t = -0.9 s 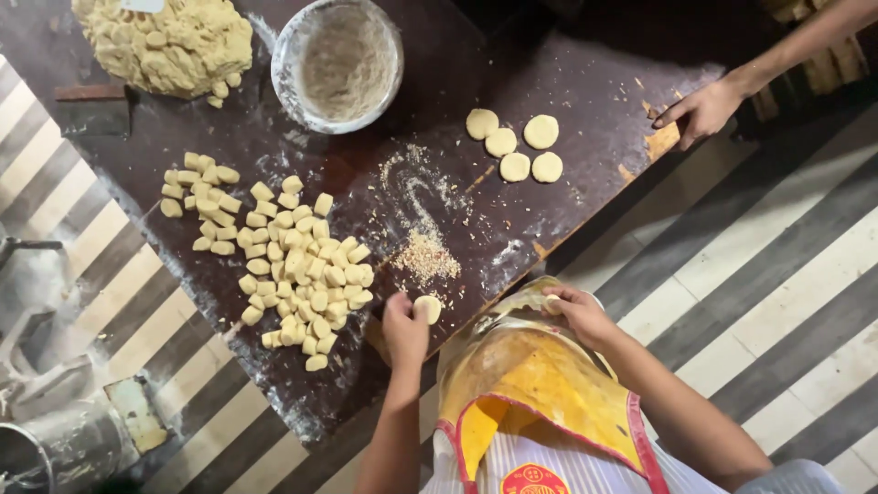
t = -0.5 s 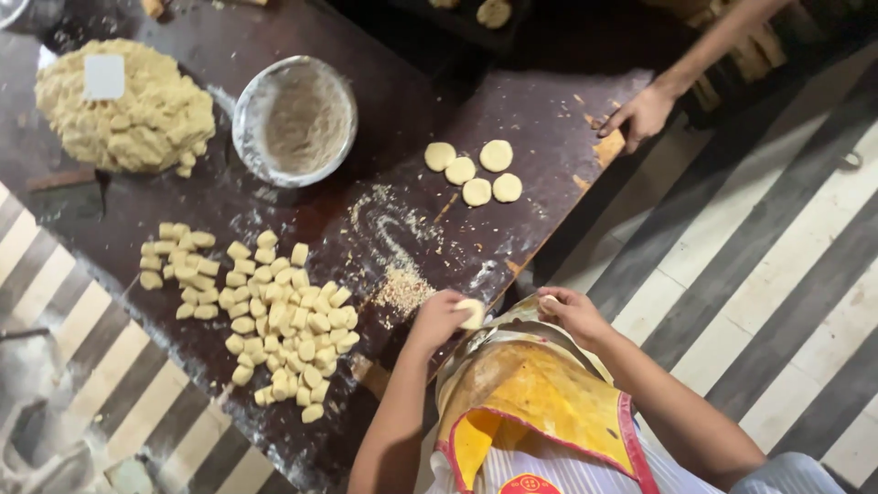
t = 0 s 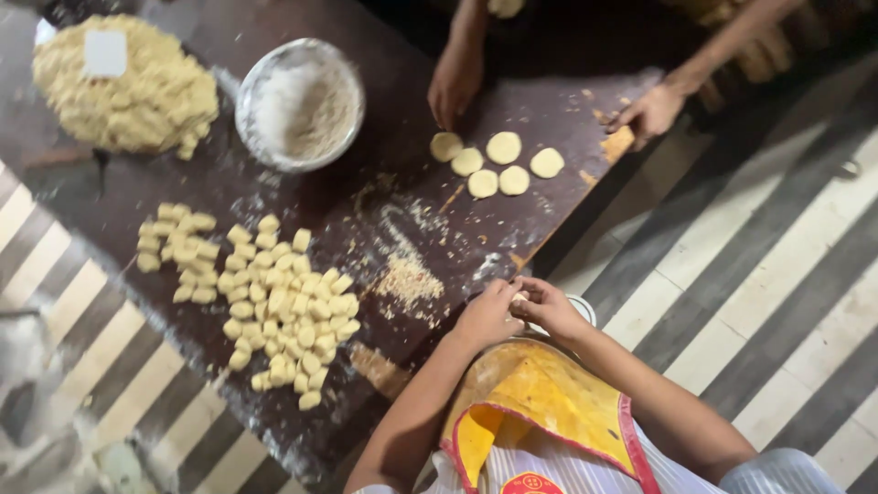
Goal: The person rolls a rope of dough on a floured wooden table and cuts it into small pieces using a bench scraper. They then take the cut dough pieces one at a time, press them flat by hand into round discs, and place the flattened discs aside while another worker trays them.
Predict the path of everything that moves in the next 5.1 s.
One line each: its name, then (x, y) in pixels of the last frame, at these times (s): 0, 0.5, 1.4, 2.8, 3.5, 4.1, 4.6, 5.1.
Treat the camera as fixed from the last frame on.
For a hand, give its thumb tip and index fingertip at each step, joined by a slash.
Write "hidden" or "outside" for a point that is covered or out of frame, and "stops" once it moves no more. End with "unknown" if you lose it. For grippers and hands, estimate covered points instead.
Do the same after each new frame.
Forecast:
round dough piece: (519, 298) (416, 280) (412, 329) (538, 163) stops
small cut dough piece: hidden hidden hidden hidden (376, 371) (372, 373) (372, 371) (387, 340)
handful of cut dough pieces: hidden hidden hidden hidden hidden (360, 303) (391, 284) (444, 284)
left hand: (519, 323)/(520, 285) (420, 285)/(408, 269) (396, 285)/(360, 273) (370, 329)/(344, 320) (387, 371)/(363, 363) (388, 374)/(362, 364) (384, 368)/(360, 362) (397, 340)/(378, 330)
right hand: (518, 302)/(511, 284) (493, 299)/(488, 264) (501, 301)/(490, 267) (525, 223)/(526, 206) (358, 307)/(345, 299) (375, 310)/(348, 294) (383, 287)/(381, 281) (410, 298)/(404, 297)

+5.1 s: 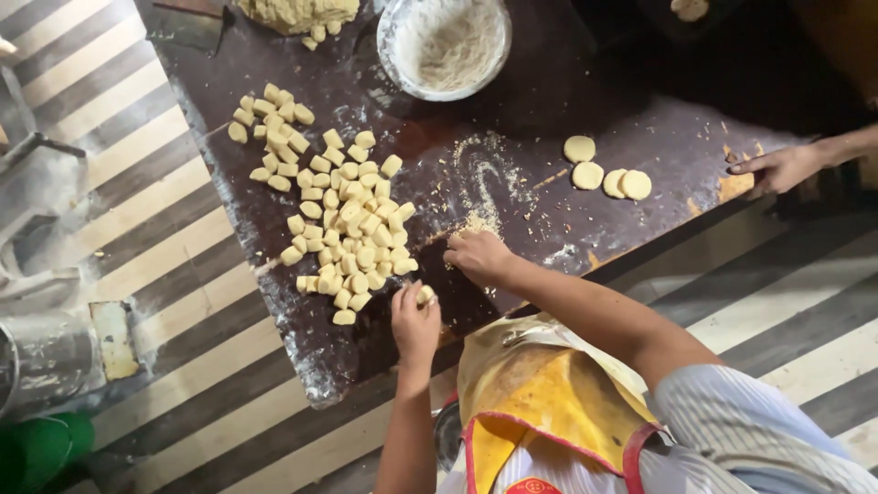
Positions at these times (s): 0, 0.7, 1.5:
small cut dough piece: (424, 294) (474, 287) hidden
handful of cut dough pieces: (500, 262) (567, 289) (560, 292)
left hand: (434, 298)/(420, 280) (484, 292)/(472, 274) (466, 249)/(438, 223)
right hand: (461, 263)/(454, 260) (571, 273)/(560, 266) (561, 288)/(548, 277)

